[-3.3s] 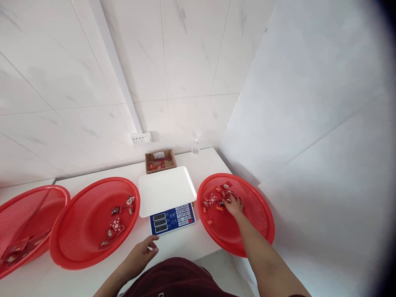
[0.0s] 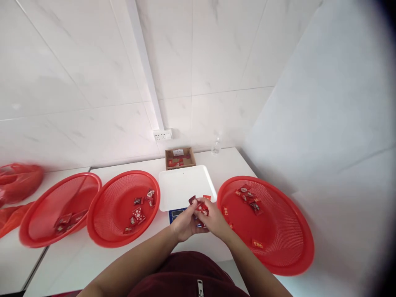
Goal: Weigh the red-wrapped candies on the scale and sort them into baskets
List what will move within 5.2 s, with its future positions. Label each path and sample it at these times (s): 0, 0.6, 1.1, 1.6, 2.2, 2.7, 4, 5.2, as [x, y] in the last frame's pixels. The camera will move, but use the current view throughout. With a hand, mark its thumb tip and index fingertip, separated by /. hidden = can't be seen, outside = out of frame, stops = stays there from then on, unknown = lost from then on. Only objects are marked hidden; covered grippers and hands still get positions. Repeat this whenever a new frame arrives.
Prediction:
handful of red-wrapped candies: [200, 207] [183, 201] [179, 197] [178, 196] [173, 211] [182, 218] [189, 192] [189, 192]
left hand: [196, 200]/[206, 205] [185, 197]/[185, 194] [182, 194]/[182, 190] [178, 191]/[178, 188] [177, 207]/[174, 206] [180, 214]/[177, 221] [195, 230]/[191, 241] [174, 221]/[172, 223]
right hand: [195, 210]/[195, 202] [189, 192]/[186, 186] [182, 194]/[181, 183] [188, 188]/[186, 180] [187, 202]/[184, 196] [190, 208]/[190, 211] [193, 226]/[195, 231] [240, 193]/[241, 188]

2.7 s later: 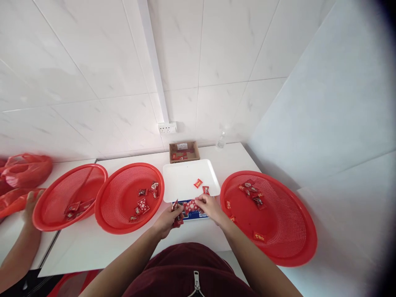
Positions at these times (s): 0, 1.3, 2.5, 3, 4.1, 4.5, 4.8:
handful of red-wrapped candies: [186, 209] [193, 185] stops
small bunch of dark red candies: hidden hidden [247, 201] [243, 209] [241, 222] stops
left hand: [185, 205]/[181, 211] [199, 220]/[195, 230] [178, 211]/[176, 213] [183, 209]/[181, 211] [186, 216]/[184, 215] [183, 209]/[178, 204] [181, 193]/[177, 184]
right hand: [195, 199]/[194, 202] [197, 216]/[199, 221] [244, 188]/[245, 182] [247, 206]/[244, 201] [245, 228]/[242, 216] unknown

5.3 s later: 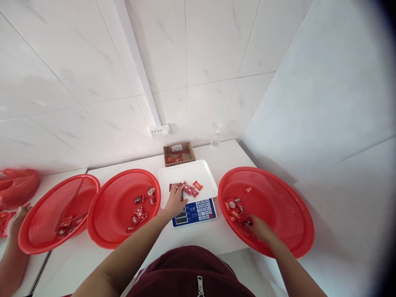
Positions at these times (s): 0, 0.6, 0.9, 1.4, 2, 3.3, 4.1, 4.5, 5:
handful of red-wrapped candies: [187, 190] [187, 189] [187, 189] [187, 189] [187, 189] [188, 182] stops
small bunch of dark red candies: [246, 221] [210, 217] [190, 217] [183, 220] [180, 219] [175, 217] [200, 234] [193, 229] [189, 225]
orange-red wrapped candy: [259, 232] [259, 232] [254, 225] [245, 214] [235, 200] [195, 175] stops
left hand: [187, 200]/[185, 187] [204, 224]/[205, 214] [195, 216]/[195, 219] [187, 215]/[187, 219] [183, 219]/[184, 222] [179, 215]/[179, 218] [208, 242]/[206, 236] [200, 237]/[198, 234] [198, 231]/[194, 230]
right hand: [248, 224]/[243, 219] [208, 223]/[209, 219] [222, 213]/[218, 207] [248, 221]/[244, 220] [235, 203]/[238, 207] [186, 193]/[179, 187] [202, 234]/[204, 245] [239, 205]/[238, 208] [245, 194]/[246, 185]

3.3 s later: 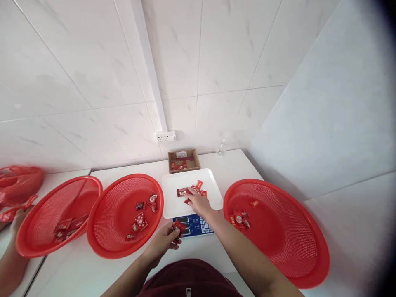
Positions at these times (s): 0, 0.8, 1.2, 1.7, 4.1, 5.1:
small bunch of dark red candies: [178, 229] [206, 251] [199, 246] [195, 240] [194, 246] [185, 233]
orange-red wrapped candy: [254, 204] [254, 204] [254, 204] [255, 204] hidden [296, 226]
left hand: [183, 228]/[183, 231] [214, 261]/[212, 254] [205, 255]/[203, 251] [203, 248]/[199, 245] [203, 255]/[199, 250] [190, 226]/[189, 230]
right hand: [190, 203]/[183, 196] [208, 251]/[209, 264] [246, 220]/[244, 224] [252, 207]/[252, 198] unknown

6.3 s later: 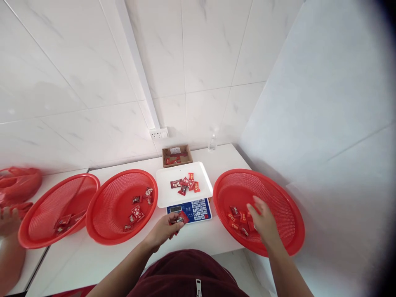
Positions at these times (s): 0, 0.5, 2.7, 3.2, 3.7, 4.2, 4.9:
red plastic basket: [59, 210] [59, 210] [59, 210] [59, 210] [59, 210] [57, 208] [31, 214]
red plastic basket: [122, 207] [122, 207] [129, 188] [124, 208] [124, 213] stops
small bunch of dark red candies: [180, 219] [194, 233] [232, 211] [238, 203] [241, 213] [234, 218] [228, 212]
orange-red wrapped candy: [257, 214] [247, 216] stops
left hand: [185, 223]/[185, 222] [201, 240]/[195, 236] [122, 220]/[122, 217] [132, 241]/[129, 236] [109, 214]/[105, 206] [69, 223]/[68, 223] [96, 222]/[100, 223]
right hand: [245, 203]/[249, 197] [192, 228]/[204, 241] [230, 209]/[226, 211] [238, 200]/[233, 204] [241, 209]/[234, 208] [234, 211]/[227, 209] [226, 204]/[221, 204]

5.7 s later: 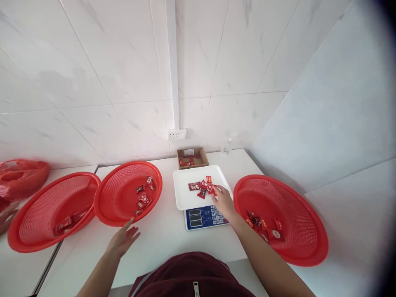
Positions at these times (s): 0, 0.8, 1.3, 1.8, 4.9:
left hand: [134, 221]/[132, 221] [165, 221]/[167, 221] [167, 222]/[168, 222] [170, 222]/[171, 222] [172, 228]/[172, 227]
right hand: [213, 194]/[212, 187] [192, 191]/[197, 180] [200, 183]/[200, 179] [210, 193]/[207, 185] [251, 223]/[252, 219]

